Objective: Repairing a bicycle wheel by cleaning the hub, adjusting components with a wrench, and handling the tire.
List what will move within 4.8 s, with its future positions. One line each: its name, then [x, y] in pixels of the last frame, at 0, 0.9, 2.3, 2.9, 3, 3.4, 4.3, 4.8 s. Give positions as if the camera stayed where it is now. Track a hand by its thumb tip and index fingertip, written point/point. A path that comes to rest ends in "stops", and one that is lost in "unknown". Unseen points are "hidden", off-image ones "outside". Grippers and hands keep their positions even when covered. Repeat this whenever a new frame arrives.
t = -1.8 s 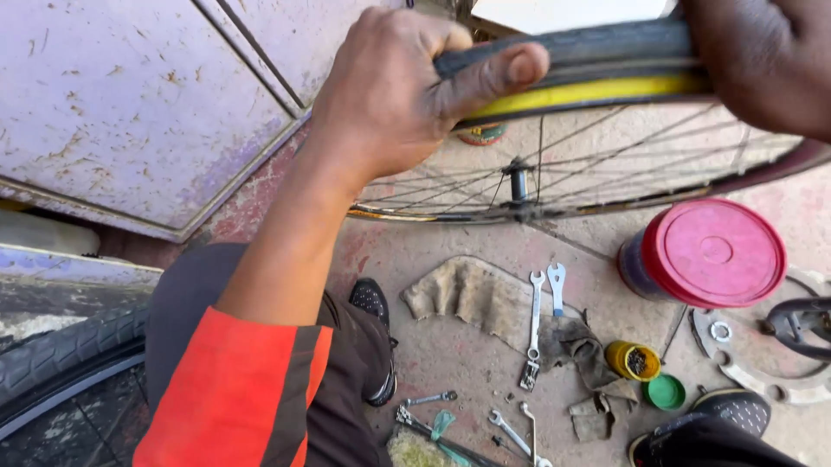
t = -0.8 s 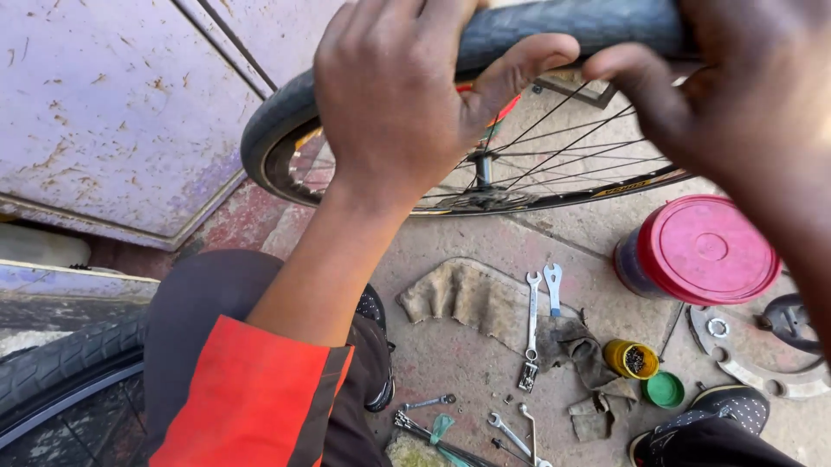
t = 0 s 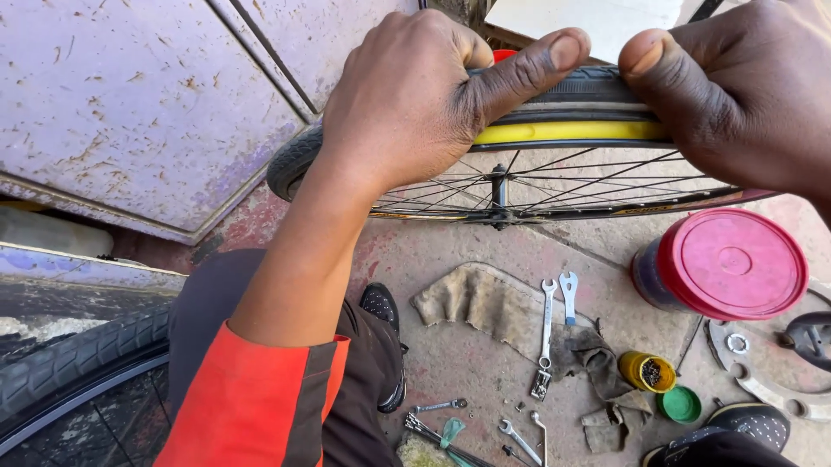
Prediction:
bicycle wheel with black tire: [513, 149] [506, 125] [516, 140] [516, 146] [516, 148] [518, 147] [544, 156] [522, 129]
left hand: [572, 65]/[464, 131] [551, 61]/[468, 15] [610, 109]/[507, 78] [584, 140]/[525, 79] [584, 141]/[531, 82] [583, 133]/[543, 87] [618, 123]/[561, 76] [611, 71]/[502, 27]
right hand: [620, 48]/[660, 111] [649, 51]/[699, 44] [611, 106]/[664, 88] [622, 122]/[687, 89] [625, 123]/[685, 91] [608, 105]/[644, 73] [619, 129]/[661, 93] [707, 59]/[726, 62]

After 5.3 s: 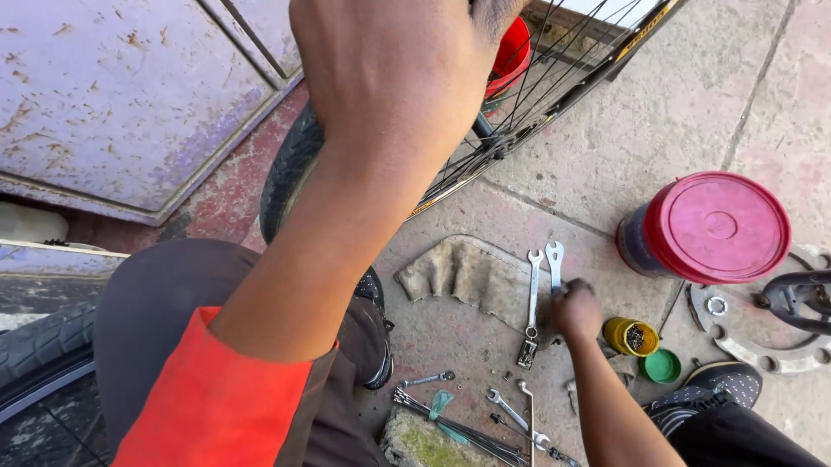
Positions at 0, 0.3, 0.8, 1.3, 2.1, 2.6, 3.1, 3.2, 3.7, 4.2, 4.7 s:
bicycle wheel with black tire: [528, 59] [541, 25] [558, 48] [635, 181] [638, 229] [637, 224] [648, 224] [647, 228] [667, 263] [620, 274] [620, 324]
flat cone wrench with blue handle: [556, 269] [552, 282] [604, 225] [656, 331] [532, 339] [501, 333] [520, 320] [514, 323] [517, 301] [522, 289] [583, 321]
right hand: [561, 296]/[568, 295] [552, 299]/[561, 299] [609, 222]/[619, 210] [670, 331]/[648, 298] [575, 408]/[569, 398] [568, 411]/[540, 390] [588, 360]/[581, 387] [590, 356]/[573, 385] [585, 331]/[554, 352] [581, 335]/[545, 354] [615, 368]/[574, 378]

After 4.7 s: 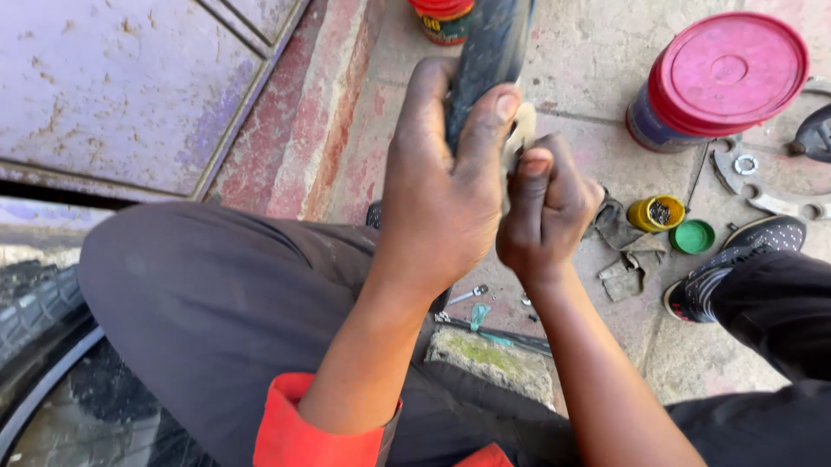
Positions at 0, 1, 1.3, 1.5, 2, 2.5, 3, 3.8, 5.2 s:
bicycle wheel with black tire: [483, 71] [457, 118] [474, 115] [468, 121] [474, 114] [480, 103] [465, 116] [464, 90] [448, 103]
flat cone wrench with blue handle: [519, 140] [577, 165] [494, 179] [465, 238] [460, 259] [459, 258] [468, 216] [454, 192] [483, 198]
left hand: [497, 106]/[495, 84] [448, 44]/[452, 25] [477, 41]/[482, 21] [473, 39]/[474, 4] [482, 40]/outside [498, 39]/[473, 6] [445, 47]/[434, 37] [461, 177]/[455, 126] [435, 175]/[439, 143]
right hand: [532, 152]/[517, 189] [585, 173]/[565, 197] [490, 220]/[500, 179] [464, 286]/[466, 229] [450, 317]/[461, 249] [439, 298]/[458, 234] [482, 235]/[463, 237] [463, 201]/[462, 211] [494, 231]/[475, 210]

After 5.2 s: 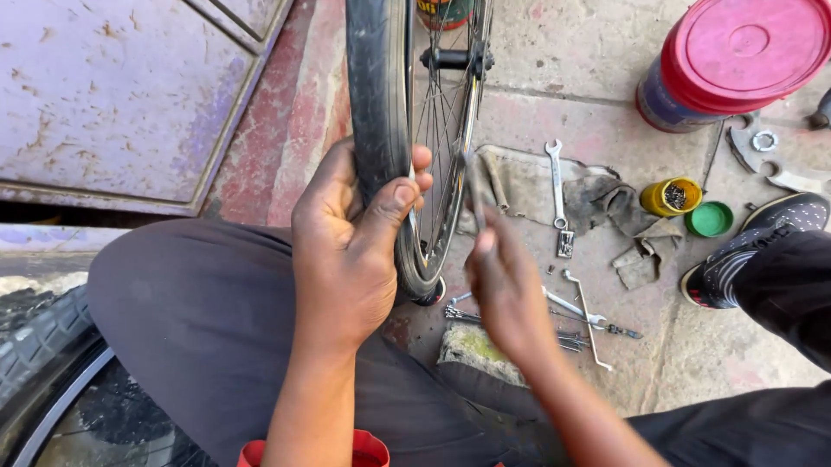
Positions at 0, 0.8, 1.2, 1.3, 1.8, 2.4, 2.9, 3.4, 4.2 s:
bicycle wheel with black tire: [415, 110] [420, 113] [440, 100] [428, 101] [427, 96] [498, 53] [557, 25] [519, 39] [510, 74]
flat cone wrench with blue handle: [475, 201] [437, 311] [443, 313] [448, 286] [461, 211] [479, 179] [507, 142] [489, 136] [483, 238]
left hand: [406, 191]/[409, 156] [416, 175]/[416, 140] [445, 169]/[447, 127] [433, 171]/[436, 131] [423, 180]/[419, 134] [482, 135]/[477, 60] [493, 104]/[506, 15] [449, 134]/[467, 99] [474, 84]/[490, 67]
right hand: [487, 237]/[468, 214] [442, 367]/[434, 308] [430, 353]/[435, 292] [457, 345]/[448, 295] [479, 213]/[486, 193] [487, 183]/[491, 160] [511, 141]/[522, 127] [509, 139]/[513, 136] [486, 286]/[473, 259]

